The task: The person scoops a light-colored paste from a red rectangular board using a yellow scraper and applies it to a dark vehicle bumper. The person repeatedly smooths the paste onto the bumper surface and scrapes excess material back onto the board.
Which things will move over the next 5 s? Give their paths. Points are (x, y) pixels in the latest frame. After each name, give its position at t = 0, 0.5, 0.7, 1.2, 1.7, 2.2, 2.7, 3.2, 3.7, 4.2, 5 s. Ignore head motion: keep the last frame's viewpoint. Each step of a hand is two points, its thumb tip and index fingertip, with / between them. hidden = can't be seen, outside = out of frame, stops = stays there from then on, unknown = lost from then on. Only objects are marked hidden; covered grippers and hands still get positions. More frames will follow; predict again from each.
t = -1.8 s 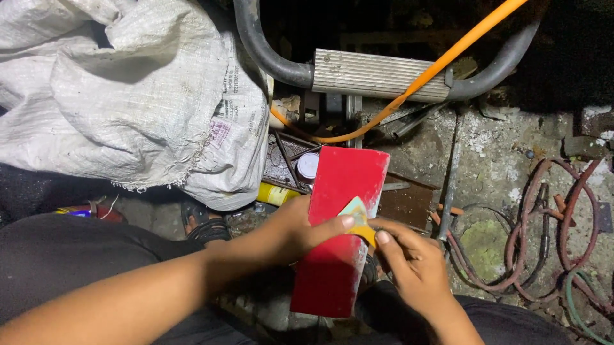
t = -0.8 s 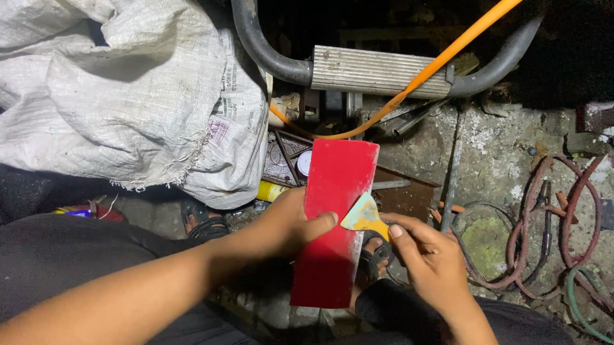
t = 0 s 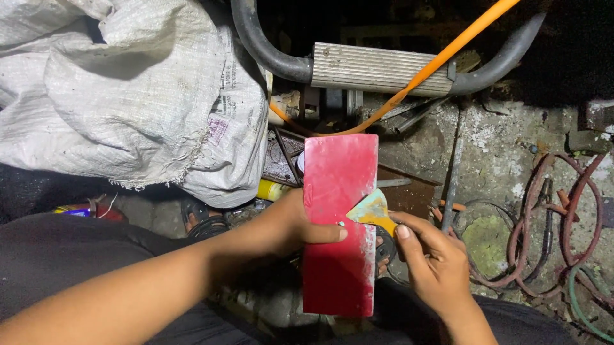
yellow scraper: (383, 220) (377, 223) (364, 234) (378, 228) (374, 213) (357, 220) (365, 233) (357, 227) (369, 227) (373, 226) (360, 239)
left hand: (343, 235)/(349, 213) (331, 184)/(347, 216) (330, 182)/(348, 216) (333, 184)/(345, 224) (332, 185)/(350, 220) (334, 182)/(351, 220) (326, 178)/(339, 217) (332, 184)/(347, 226) (323, 179)/(350, 211) (322, 176)/(343, 214) (319, 169)/(341, 199)
right hand: (402, 232)/(393, 216) (394, 243)/(389, 219) (373, 249)/(359, 231) (390, 243)/(379, 228) (385, 231)/(374, 210) (369, 239)/(356, 219) (376, 250)/(362, 230) (370, 248)/(356, 225) (382, 245)/(368, 225) (400, 243)/(375, 228) (383, 260)/(358, 241)

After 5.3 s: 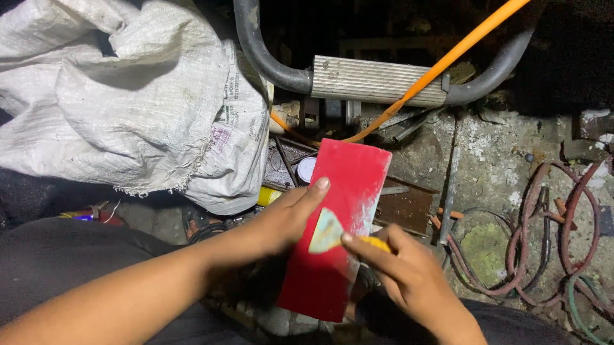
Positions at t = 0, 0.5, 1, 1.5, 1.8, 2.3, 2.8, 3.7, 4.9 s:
red rectangular board: (334, 230) (332, 230) (335, 236) (334, 238) (331, 230) (336, 244) (334, 240) (333, 235) (332, 230)
yellow scraper: (348, 239) (380, 225) (361, 238) (376, 216) (365, 230) (362, 226) (368, 232) (374, 238) (372, 233)
left hand: (326, 179)/(330, 225) (320, 175)/(326, 221) (329, 185)/(336, 228) (332, 187)/(352, 223) (318, 174)/(337, 209) (330, 192)/(353, 223) (333, 191)/(346, 233) (341, 220)/(340, 225) (322, 179)/(330, 222)
right hand: (370, 259)/(347, 240) (404, 236)/(387, 220) (377, 250)/(369, 227) (392, 232)/(387, 206) (380, 248)/(376, 222) (377, 242)/(371, 216) (393, 241)/(377, 230) (396, 243)/(381, 234) (389, 250)/(375, 235)

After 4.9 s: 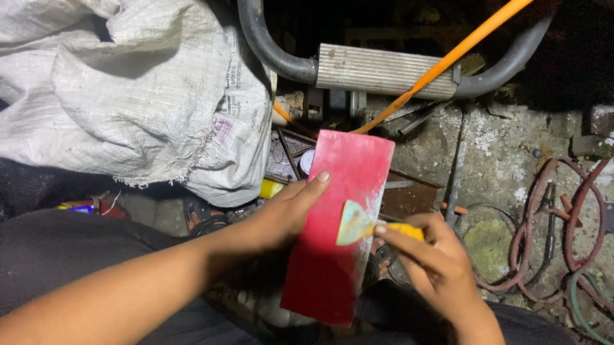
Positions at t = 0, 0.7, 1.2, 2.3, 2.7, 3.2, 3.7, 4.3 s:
yellow scraper: (377, 229) (360, 223) (369, 235) (381, 223) (377, 227) (388, 219) (417, 190) hidden
left hand: (327, 174)/(335, 217) (332, 179)/(339, 227) (328, 176)/(353, 209) (337, 191)/(345, 212) (344, 199)/(352, 213) (346, 213)/(350, 218) (341, 196)/(353, 213) (338, 195)/(345, 221)
right hand: (394, 247)/(381, 231) (374, 247)/(363, 226) (385, 255)/(371, 236) (402, 243)/(389, 224) (398, 245)/(384, 227) (409, 240)/(397, 218) (432, 213)/(421, 197) (380, 225)/(369, 210)

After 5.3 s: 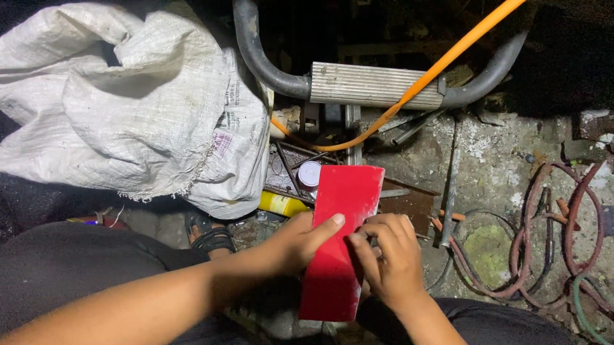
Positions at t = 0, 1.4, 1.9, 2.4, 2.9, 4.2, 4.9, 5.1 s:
red rectangular board: (340, 242) (338, 240) (337, 241) (339, 244) (337, 239) (344, 221) (299, 154) (300, 157)
yellow scraper: hidden hidden hidden hidden (370, 254) hidden (369, 222) (370, 217)
left hand: (341, 220)/(337, 239) (337, 209)/(353, 217) (335, 208)/(345, 227) (339, 214)/(342, 236) (334, 208)/(341, 229) (343, 201)/(348, 220) (300, 155)/(311, 171) (316, 170)/(319, 168)
right hand: (354, 238)/(362, 234) (339, 267)/(342, 225) (372, 263)/(354, 240) (352, 247)/(362, 239) (394, 231)/(387, 215) (366, 242)/(359, 218) (397, 234)/(387, 221) (384, 223)/(378, 211)

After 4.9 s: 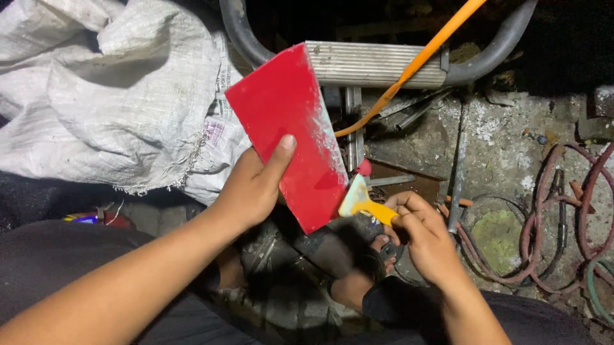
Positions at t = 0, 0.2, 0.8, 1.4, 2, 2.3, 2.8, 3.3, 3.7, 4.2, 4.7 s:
red rectangular board: (291, 135) (293, 138) (307, 144) (325, 182) (329, 195) (333, 198) (337, 216) (281, 137) (324, 180) (337, 187) (329, 181)
yellow scraper: (369, 206) (370, 201) (365, 200) (366, 202) (363, 203) (364, 204) (434, 179) (384, 190) (360, 201) (407, 203) (366, 195)
left hand: (290, 135)/(305, 154) (309, 151)/(313, 150) (324, 167)/(323, 171) (337, 199)/(332, 205) (332, 217)/(314, 231) (334, 220)/(325, 227) (338, 225)/(328, 237) (289, 156)/(294, 152) (320, 195)/(335, 167) (299, 200)/(320, 179) (332, 199)/(325, 213)
right hand: (399, 217)/(388, 205) (385, 206)/(378, 195) (375, 208)/(365, 200) (372, 207)/(369, 191) (372, 211)/(369, 195) (372, 211)/(369, 197) (440, 202)/(445, 174) (401, 211)/(384, 192) (365, 212)/(357, 202) (419, 212)/(406, 196) (371, 218)/(360, 191)

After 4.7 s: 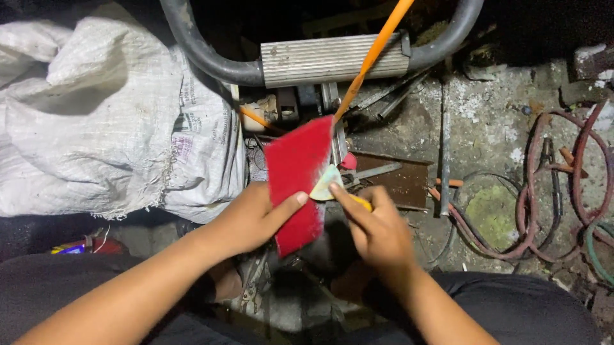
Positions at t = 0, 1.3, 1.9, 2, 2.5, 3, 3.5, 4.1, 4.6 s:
red rectangular board: (298, 184) (293, 184) (290, 149) (322, 190) (306, 166) (195, 99) (222, 57) (209, 32) (224, 29)
yellow scraper: (341, 193) (375, 171) (330, 194) (339, 191) (399, 168) (346, 176) (392, 48) outside outside
left hand: (302, 202)/(300, 216) (293, 192)/(284, 203) (276, 190)/(285, 156) (263, 203)/(298, 167) (294, 195)/(289, 198) (206, 129)/(200, 96) (238, 72)/(242, 67) (224, 37)/(227, 46) (235, 35)/(240, 38)
right hand: (349, 214)/(334, 189) (380, 188)/(379, 163) (340, 199)/(332, 186) (344, 201)/(335, 211) (409, 186)/(407, 161) (355, 196)/(347, 172) (395, 69)/(396, 38) outside outside

